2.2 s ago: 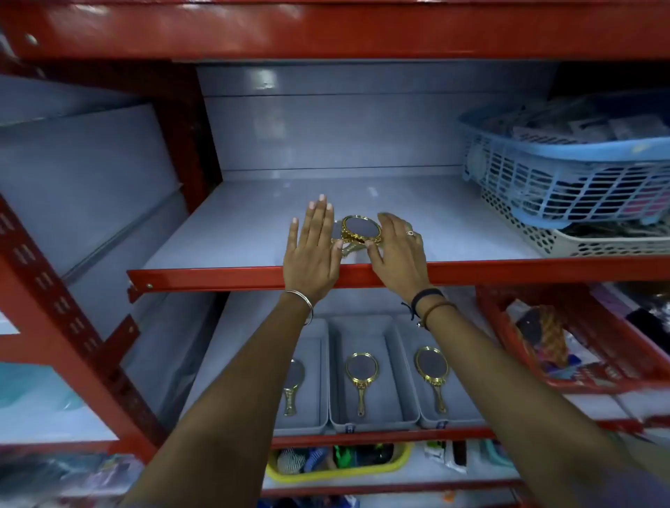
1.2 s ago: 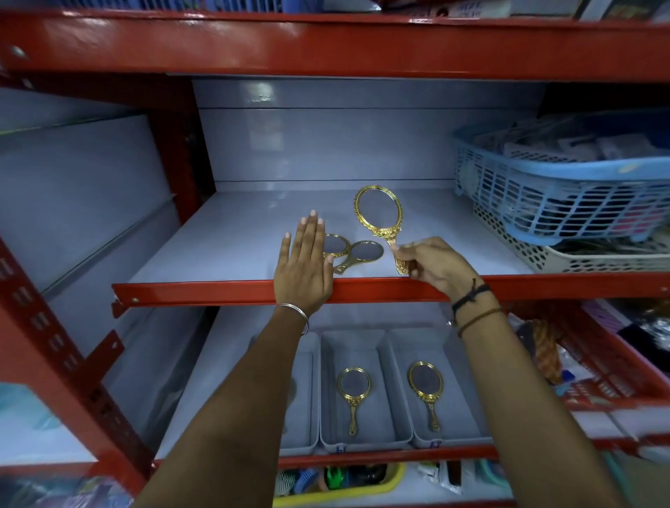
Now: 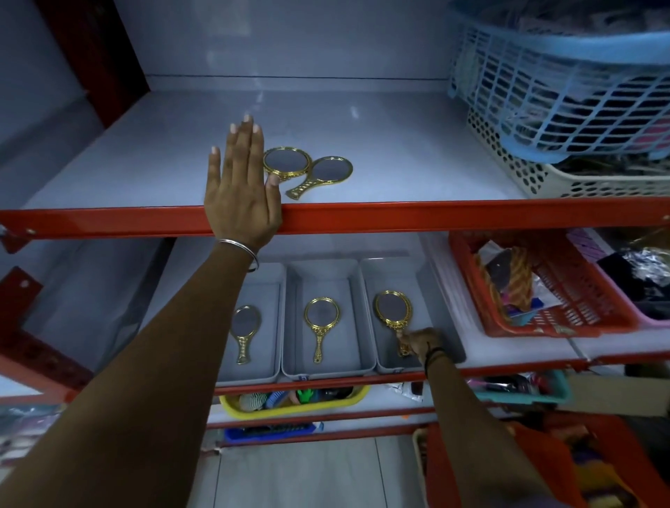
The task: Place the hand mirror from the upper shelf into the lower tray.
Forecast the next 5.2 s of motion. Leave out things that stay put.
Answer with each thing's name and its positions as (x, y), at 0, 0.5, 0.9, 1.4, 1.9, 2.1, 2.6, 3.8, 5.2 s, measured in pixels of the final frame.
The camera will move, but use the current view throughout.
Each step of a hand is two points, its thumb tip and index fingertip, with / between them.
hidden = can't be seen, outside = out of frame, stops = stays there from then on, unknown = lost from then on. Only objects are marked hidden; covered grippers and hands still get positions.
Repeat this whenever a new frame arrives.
small oval gold hand mirror: (323, 174) (323, 174) (305, 181) (325, 168) (344, 159) (310, 148) (237, 328) stops
round gold hand mirror: (284, 167) (284, 167) (284, 167) (284, 167) (284, 167) (284, 167) (284, 167) (280, 165) (318, 320)
left hand: (271, 170)/(249, 126) (265, 173)/(244, 125) (247, 172)/(227, 124) (246, 173)/(227, 125) (234, 173)/(215, 123) (203, 175)/(183, 125) (200, 179)/(184, 130) (195, 178)/(184, 133) (195, 177)/(178, 132)
right hand: (395, 334)/(406, 344) (374, 225)/(384, 239) (288, 173)/(310, 180) (332, 172)/(329, 179) (340, 183)/(342, 182) (303, 177)/(304, 175) (247, 352)/(246, 352) (256, 181)/(283, 167) (321, 345)/(318, 344)

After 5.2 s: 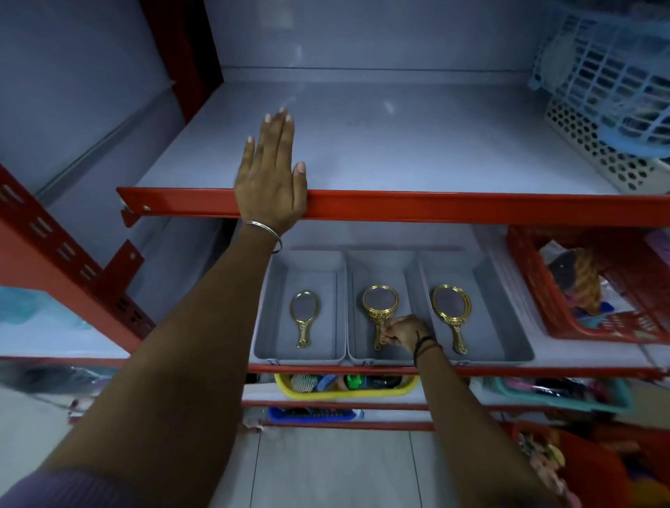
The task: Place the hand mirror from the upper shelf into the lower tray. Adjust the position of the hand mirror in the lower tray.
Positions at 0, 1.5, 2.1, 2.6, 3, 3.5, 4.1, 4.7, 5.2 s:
left hand: (298, 162)/(285, 118) (285, 319)/(284, 313) (289, 325)/(290, 313) (294, 298)/(296, 292) (375, 322)/(371, 321) (373, 330)/(371, 333) (373, 318)/(373, 322) (461, 344)/(451, 335) (458, 337)/(454, 336)
right hand: (383, 333)/(383, 332) (324, 323)/(321, 325) (316, 327)/(310, 331) (330, 305)/(325, 306) (393, 322)/(391, 335) (392, 332)/(382, 336) (397, 328)/(389, 332) (474, 334)/(471, 340) (473, 339)/(465, 340)

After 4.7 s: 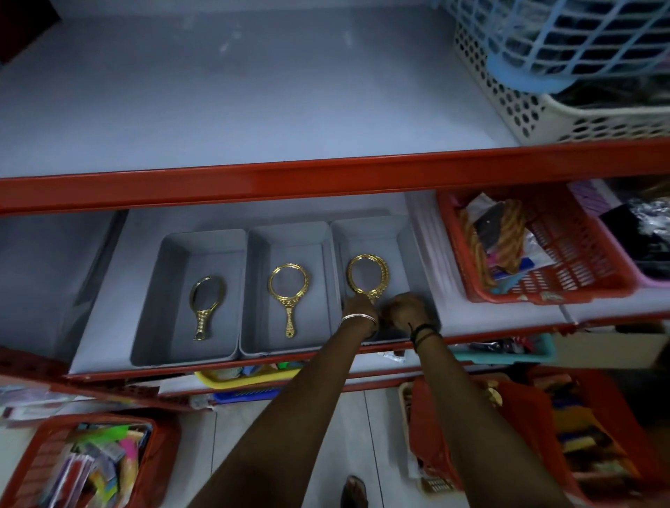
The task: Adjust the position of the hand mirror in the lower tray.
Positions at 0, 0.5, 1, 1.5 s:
left hand: (372, 320)/(365, 310) (370, 312)/(369, 310) (368, 314)/(367, 308) (359, 297)/(363, 281)

